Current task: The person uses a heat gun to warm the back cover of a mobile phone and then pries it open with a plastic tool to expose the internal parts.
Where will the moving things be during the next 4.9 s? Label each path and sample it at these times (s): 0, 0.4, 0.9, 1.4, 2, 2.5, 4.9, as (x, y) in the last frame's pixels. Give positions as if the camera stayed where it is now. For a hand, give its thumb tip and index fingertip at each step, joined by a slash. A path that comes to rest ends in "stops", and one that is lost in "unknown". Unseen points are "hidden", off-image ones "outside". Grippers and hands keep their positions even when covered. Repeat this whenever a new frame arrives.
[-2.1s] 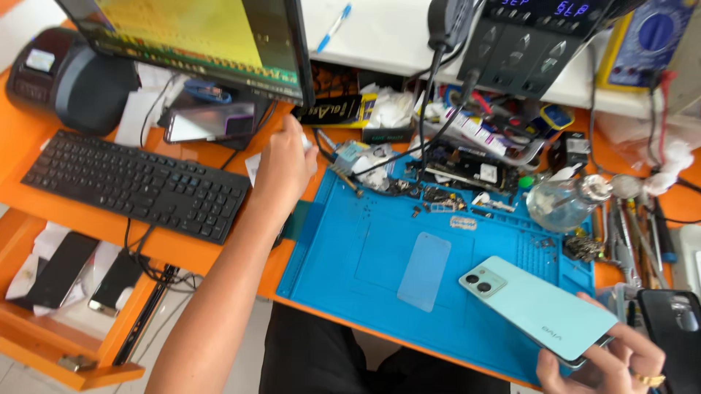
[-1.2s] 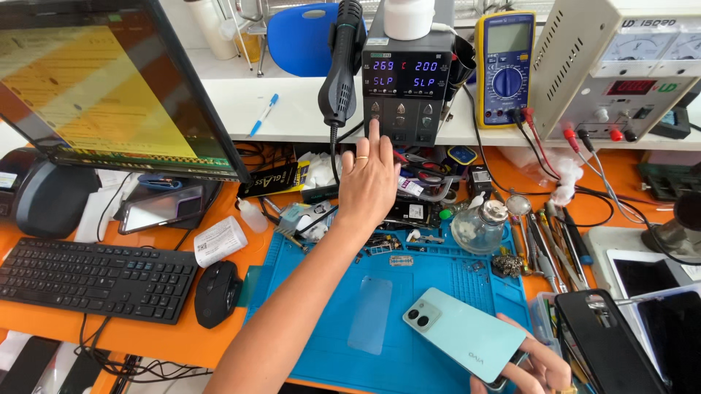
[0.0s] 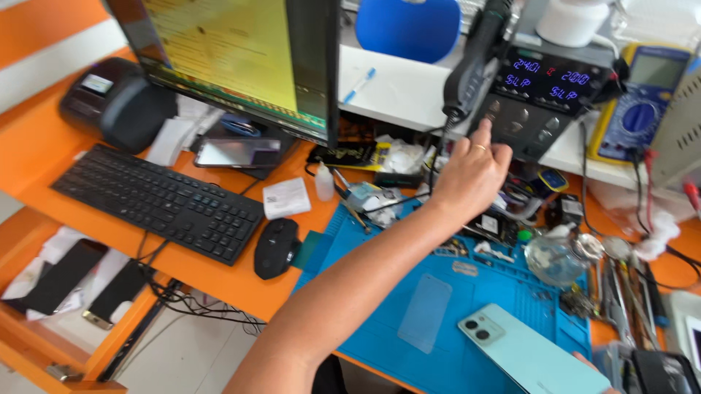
black heat gun: (474, 60) (474, 60) (474, 60) (474, 60) (474, 60) (474, 60) (300, 119)
left hand: (492, 164)/(492, 157) (495, 162)/(493, 151) (498, 160)/(499, 145) (489, 155)/(499, 146) (485, 153)/(495, 153) (486, 152)/(494, 155) (355, 118)/(355, 116)

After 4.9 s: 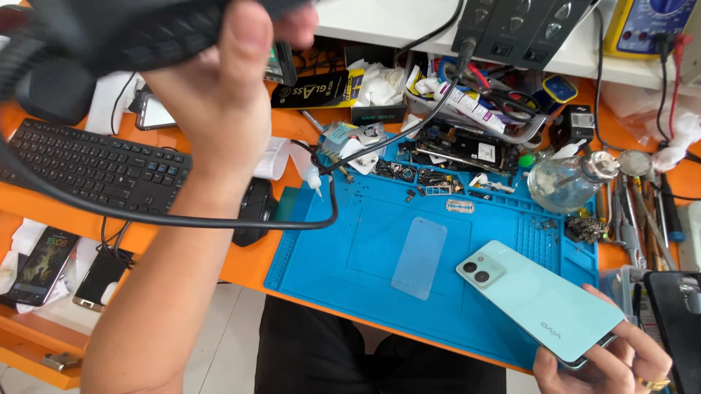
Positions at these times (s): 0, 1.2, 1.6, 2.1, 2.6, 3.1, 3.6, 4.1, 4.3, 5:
mint green Vivo phone: (539, 301) (515, 322) (544, 305) (541, 298) (534, 297) (531, 298) (515, 313) (506, 313) (505, 316) (510, 318)
black heat gun: (170, 27) (383, 182) (385, 179) (388, 180) (391, 182) (390, 179) (388, 178) (389, 175) (388, 181) (398, 184)
left hand: (253, 11)/(275, 18) (383, 168)/(389, 188) (388, 161)/(386, 183) (387, 158)/(380, 178) (389, 161)/(376, 164) (390, 159)/(373, 168) (384, 155)/(379, 170) (390, 155)/(391, 184) (385, 155)/(397, 185) (400, 160)/(397, 193)
right hand: (540, 345)/(582, 336) (491, 361)/(490, 358) (526, 346)/(552, 344) (531, 333)/(550, 332) (520, 325)/(536, 332) (516, 331)/(530, 332) (485, 357)/(497, 359) (495, 356)/(485, 359) (498, 359)/(469, 362) (522, 372)/(487, 376)

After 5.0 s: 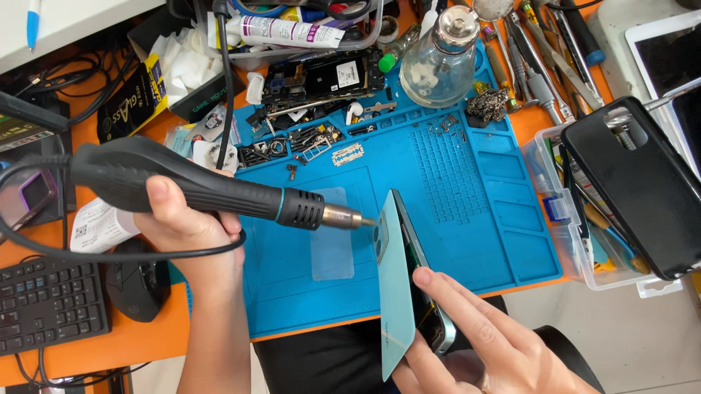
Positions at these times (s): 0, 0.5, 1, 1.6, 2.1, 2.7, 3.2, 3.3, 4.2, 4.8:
mint green Vivo phone: (402, 282) (407, 283) (461, 270) (454, 268) (443, 268) (439, 241) (431, 238) (427, 238) stops
black heat gun: (214, 193) (206, 194) (187, 194) (183, 196) (186, 196) (190, 202) (207, 207) (215, 203) stops
left hand: (154, 183)/(221, 202) (145, 184)/(219, 199) (144, 190)/(198, 196) (133, 193)/(191, 186) (141, 192)/(190, 189) (152, 189)/(178, 185) (171, 191)/(182, 193) (171, 191)/(187, 195) (169, 193)/(184, 194) (167, 191)/(192, 199)
right hand: (424, 349)/(395, 364) (425, 341)/(415, 317) (510, 329)/(510, 259) (506, 333)/(497, 266) (482, 342)/(471, 276) (447, 292)/(458, 274) (451, 279)/(451, 276) (435, 278)/(446, 271) (438, 281)/(440, 276) (433, 282)/(437, 277)

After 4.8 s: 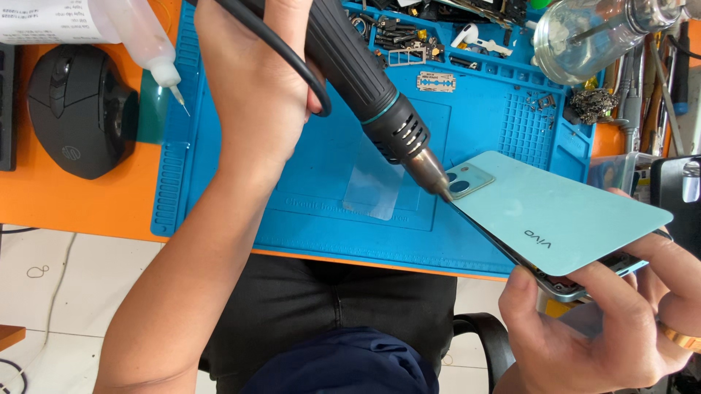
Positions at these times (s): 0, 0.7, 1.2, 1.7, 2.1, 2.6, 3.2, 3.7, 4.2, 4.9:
mint green Vivo phone: (554, 214) (533, 229) (514, 229) (520, 222) (527, 214) (524, 216) (544, 212) (551, 188) (550, 180) (550, 202)
black heat gun: (341, 50) (352, 44) (334, 18) (344, 36) (339, 32) (332, 30) (346, 36) (357, 41) (351, 55) (346, 48)
left hand: outside/(296, 26) outside outside/(325, 34) outside outside/(339, 32) outside/(325, 0) outside outside/(318, 49) outside/(310, 31) outside/(291, 19)
right hand: (533, 260)/(562, 258) (492, 282)/(527, 294) (488, 304)/(474, 299) (491, 292)/(498, 284) (509, 272)/(514, 269) (508, 298)/(515, 284) (527, 289)/(545, 265) (538, 246)/(564, 222) (533, 242)/(556, 208) (540, 253)/(547, 247)

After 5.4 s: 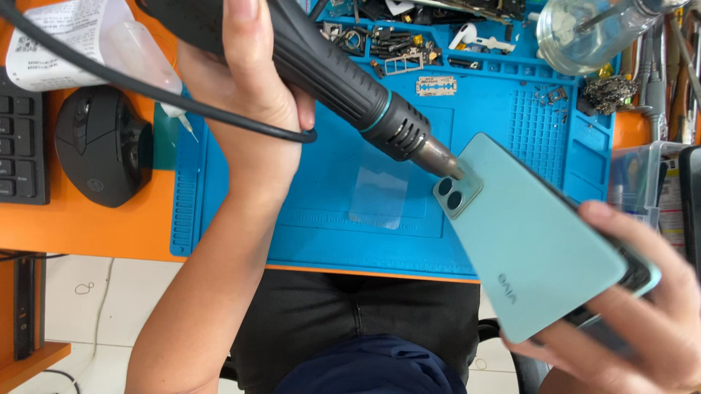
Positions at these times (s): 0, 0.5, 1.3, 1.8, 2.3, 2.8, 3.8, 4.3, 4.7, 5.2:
mint green Vivo phone: (529, 238) (503, 254) (483, 259) (490, 257) (491, 257) (491, 257) (539, 247) (546, 244) (548, 242) (553, 238)
black heat gun: (310, 57) (303, 49) (301, 36) (302, 45) (307, 56) (307, 58) (315, 61) (313, 60) (307, 59) (306, 60)
left hand: (251, 3)/(269, 58) outside/(289, 58) outside/(315, 61) outside/(313, 70) (251, 2)/(293, 63) (253, 5)/(289, 72) (286, 20)/(273, 39) (274, 17)/(276, 42) (272, 18)/(268, 23) (276, 19)/(269, 30)
right hand: (525, 324)/(531, 305) (510, 345)/(529, 277) (506, 328)/(527, 279) (512, 334)/(534, 275) (498, 322)/(542, 270) (491, 329)/(540, 267) (513, 332)/(611, 240) (514, 305)/(532, 283) (510, 301)/(533, 291) (522, 294)/(545, 282)

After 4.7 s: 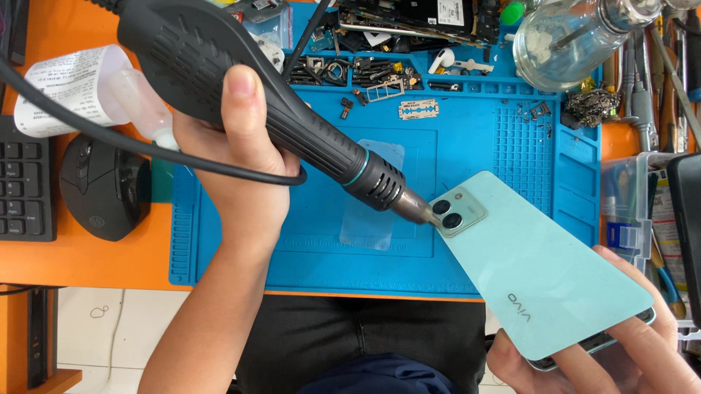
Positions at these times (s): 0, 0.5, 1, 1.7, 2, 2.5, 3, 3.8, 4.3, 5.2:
mint green Vivo phone: (539, 266) (543, 262) (544, 245) (547, 242) (549, 240) (555, 242) (552, 236) (552, 235) (535, 254) (479, 282)
black heat gun: (285, 112) (283, 114) (282, 113) (287, 113) (286, 116) (285, 116) (282, 116) (282, 119) (274, 119) (254, 112)
left hand: (245, 86)/(249, 79) (248, 86)/(250, 87) (235, 77)/(242, 89) (234, 83)/(237, 80) (240, 81)/(234, 78) (235, 81)/(235, 80) (231, 84)/(228, 82) (235, 89)/(226, 79) (214, 86)/(228, 85) (197, 85)/(246, 118)
right hand: (504, 328)/(526, 317) (516, 319)/(537, 308) (534, 301)/(556, 281) (531, 306)/(562, 276) (532, 305)/(561, 277) (527, 310)/(562, 277) (532, 302)/(568, 276) (526, 304)/(565, 272) (511, 318)/(548, 322) (493, 355)/(539, 291)

